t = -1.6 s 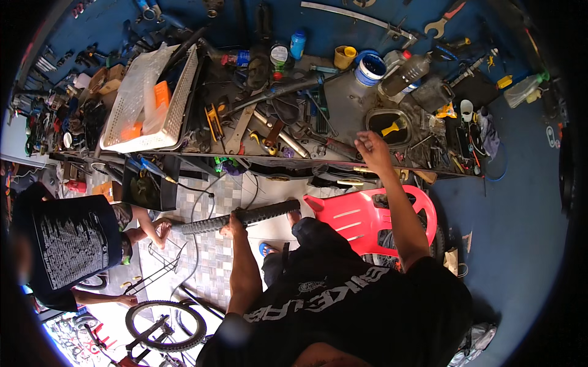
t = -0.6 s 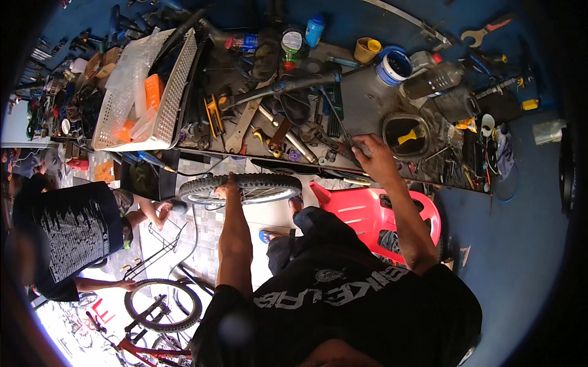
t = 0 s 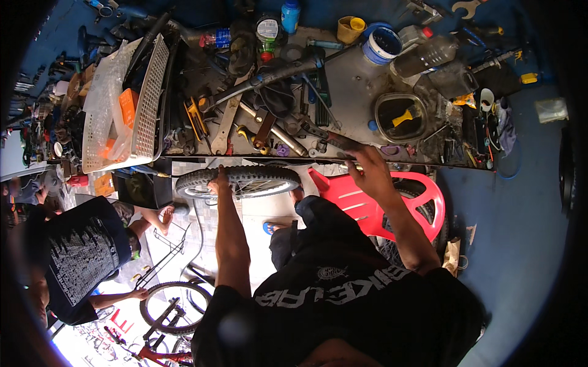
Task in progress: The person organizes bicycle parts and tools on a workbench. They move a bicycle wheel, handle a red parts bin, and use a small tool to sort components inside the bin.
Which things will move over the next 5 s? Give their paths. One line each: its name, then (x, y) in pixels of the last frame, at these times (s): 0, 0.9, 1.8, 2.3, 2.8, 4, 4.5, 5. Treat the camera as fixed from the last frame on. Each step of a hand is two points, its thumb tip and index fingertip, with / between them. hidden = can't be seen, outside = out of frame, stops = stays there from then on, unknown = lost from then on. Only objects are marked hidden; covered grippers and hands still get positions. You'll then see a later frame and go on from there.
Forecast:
large black-handled adjustable wrench: (333, 139) (324, 135) (368, 124) (371, 126) (450, 124) (354, 147) (350, 142) (344, 134)
dark rag: (278, 96) (263, 94) (258, 91) (262, 93) (262, 93) (189, 20) (214, 69) (204, 78)
brown-handled adjustable wrench: (265, 128) (265, 128) (265, 128) (265, 128) (265, 128) (265, 128) (265, 128) (269, 107)
left hand: (221, 163)/(209, 183) (250, 97)/(256, 84) (247, 102)/(254, 81) (242, 158)/(246, 137) (256, 146)/(256, 132) (193, 36)/(188, 15) (199, 83)/(204, 65) (252, 127)/(243, 106)
right hand: (348, 162)/(348, 151) (340, 151)/(345, 133) (371, 152)/(380, 143) (371, 153)/(378, 146) (437, 160)/(440, 152) (366, 170)/(372, 153) (365, 161)/(368, 145) (348, 147)/(352, 130)

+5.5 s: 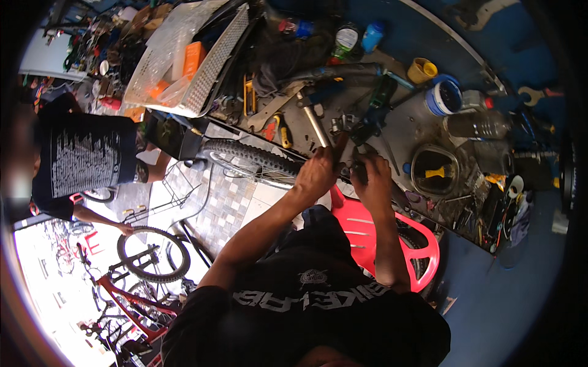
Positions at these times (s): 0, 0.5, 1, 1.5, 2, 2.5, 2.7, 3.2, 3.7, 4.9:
large black-handled adjustable wrench: (372, 165) (386, 183) stops
long ratchet wrench: (333, 72) (333, 72) (333, 72) (333, 72) (333, 72) (306, 82) (307, 80) (304, 83) outside hidden
left hand: (339, 166)/(341, 140) (267, 120)/(259, 104) (238, 83)/(238, 83) (245, 105)/(247, 96) (263, 125)/(257, 99) (264, 173)/(259, 153) (244, 170)/(240, 155) (288, 119)/(274, 90) outside unknown
right hand: (352, 172)/(360, 156) (325, 188)/(330, 154) (334, 183)/(334, 159) (339, 183)/(338, 160) (334, 170)/(340, 142) (339, 88)/(340, 65) (336, 104)/(351, 83) (288, 135)/(302, 126) (261, 112)/(279, 62) (300, 81)/(304, 52)

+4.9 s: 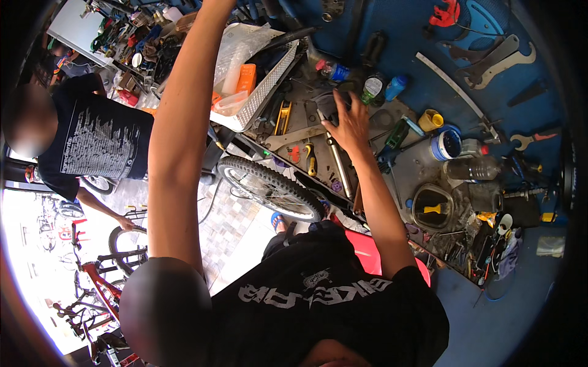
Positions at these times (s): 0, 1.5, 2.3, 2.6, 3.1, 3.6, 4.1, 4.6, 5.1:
dark rag: hidden (286, 161) (278, 107) (278, 100) (258, 134) (277, 180) (262, 193) (256, 211) (331, 142)
blue-handled flat wrench: hidden hidden (347, 137) (359, 153) (279, 135) (291, 133) stops
silver metal tube: (336, 158) (336, 158) (336, 158) (336, 158) (336, 158) (330, 134) (293, 99) (274, 103) (274, 103)
left hand: outside (291, 171)/(281, 160) (283, 114)/(272, 101) (286, 104)/(273, 93) (269, 139)/(257, 126) (288, 178)/(279, 169) (271, 178)/(262, 169) (265, 192)/(255, 187) (338, 152)/(333, 139)
right hand: (329, 118)/(338, 94) (345, 109)/(351, 101) (356, 127)/(371, 121) (359, 144)/(373, 131) (280, 127)/(282, 117) (332, 163)/(342, 153) (275, 114)/(284, 119) (322, 110)/(339, 105) (358, 117)/(363, 117)

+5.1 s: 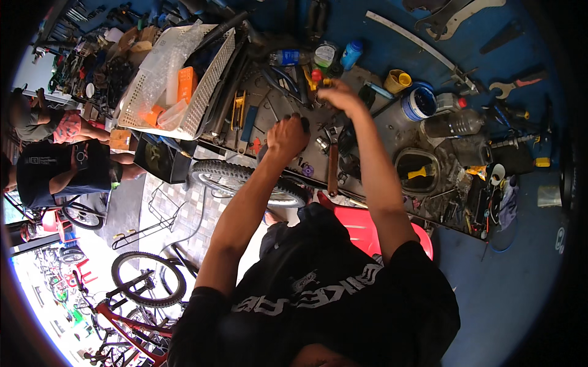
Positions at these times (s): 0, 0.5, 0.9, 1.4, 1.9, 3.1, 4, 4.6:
large black-handled adjustable wrench: (352, 170) (352, 170) (352, 170) (352, 170) (352, 170) (362, 170) (351, 157) (351, 157)
dark rag: (296, 124) (254, 117) (243, 109) (247, 105) (252, 102) hidden (255, 95) (250, 107)
brown-handled adjustable wrench: (334, 161) (334, 161) (334, 161) (334, 161) (334, 161) (272, 102) (272, 91) (272, 91)
yellow-handled pliers: (314, 83) (339, 68) (352, 80) (339, 104) (280, 107) stops
dark blue-handled pliers: (283, 84) (276, 79) (263, 73) (246, 59) (267, 81) (267, 81) hidden hidden
left hand: (303, 134)/(295, 121) (284, 108)/(287, 87) (266, 98)/(272, 84) (240, 82)/(245, 73) (258, 112)/(256, 89) (267, 135)/(251, 124) (266, 102)/(240, 85) (278, 138)/(261, 117)
right hand: (318, 93)/(323, 91) (350, 82)/(351, 83) (364, 101)/(358, 91) (339, 129)/(340, 115) (273, 137)/(285, 116) (360, 186)/(367, 173) (354, 122)/(370, 128) (357, 121)/(369, 128)

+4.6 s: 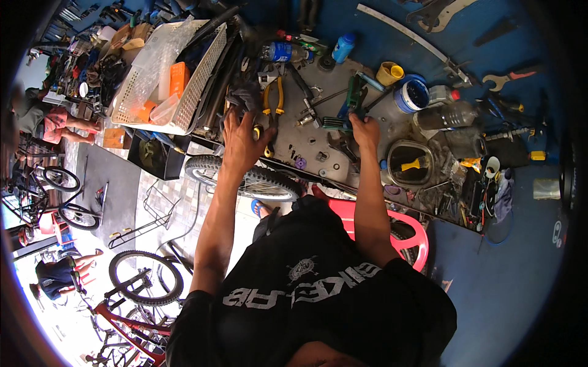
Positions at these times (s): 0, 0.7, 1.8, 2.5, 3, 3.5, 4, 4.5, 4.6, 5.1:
bicycle wheel with knobby tire: (246, 179) (246, 179) (230, 182) (201, 213) (193, 215) (193, 215) (192, 215) (193, 216) (194, 216) (187, 210)
long black-and-blue screwdriver: (375, 103) (349, 124) hidden hidden hidden hidden hidden hidden hidden hidden
red parts bin: hidden hidden hidden (215, 130) (255, 117) (266, 116) (276, 115) (255, 132) (247, 141) (226, 191)
left hand: (270, 132)/(253, 111) (306, 176)/(305, 159) (249, 180)/(244, 161) (199, 225)/(203, 218) (195, 243)/(195, 240) (192, 244)/(191, 242) (192, 244)/(191, 243) (191, 247)/(189, 237) (191, 247)/(187, 234) (182, 222)/(178, 208)
right hand: (350, 113)/(362, 121) (317, 161)/(333, 154) (312, 161)/(318, 148) (241, 184)/(242, 177) (262, 127)/(266, 134) (277, 115)/(278, 114) (282, 116)/(279, 115) (270, 143)/(265, 142) (264, 152)/(260, 150) (262, 215)/(257, 208)

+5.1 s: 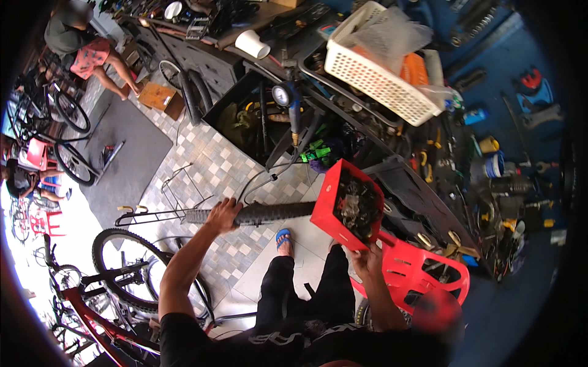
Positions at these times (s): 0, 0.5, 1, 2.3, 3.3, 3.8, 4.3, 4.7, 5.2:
bicycle wheel with knobby tire: (253, 214) (280, 194) (284, 190) stops
red parts bin: (350, 205) (391, 274) (437, 243) (418, 164) (434, 163) stops
left hand: (237, 225)/(241, 207) (274, 182)/(280, 171) (399, 228)/(390, 224) (389, 166)/(382, 162) (414, 154)/(413, 145) (417, 141)/(416, 133) (408, 176)/(416, 166) (413, 157)/(411, 148) (419, 178)/(418, 171)
right hand: (371, 240)/(363, 232) (385, 309)/(385, 300) (421, 287)/(428, 270) (431, 195)/(437, 180) (444, 168)/(446, 162) (442, 148)/(442, 140) (441, 178)/(442, 171) (441, 184)/(442, 178) (447, 166)/(448, 159)

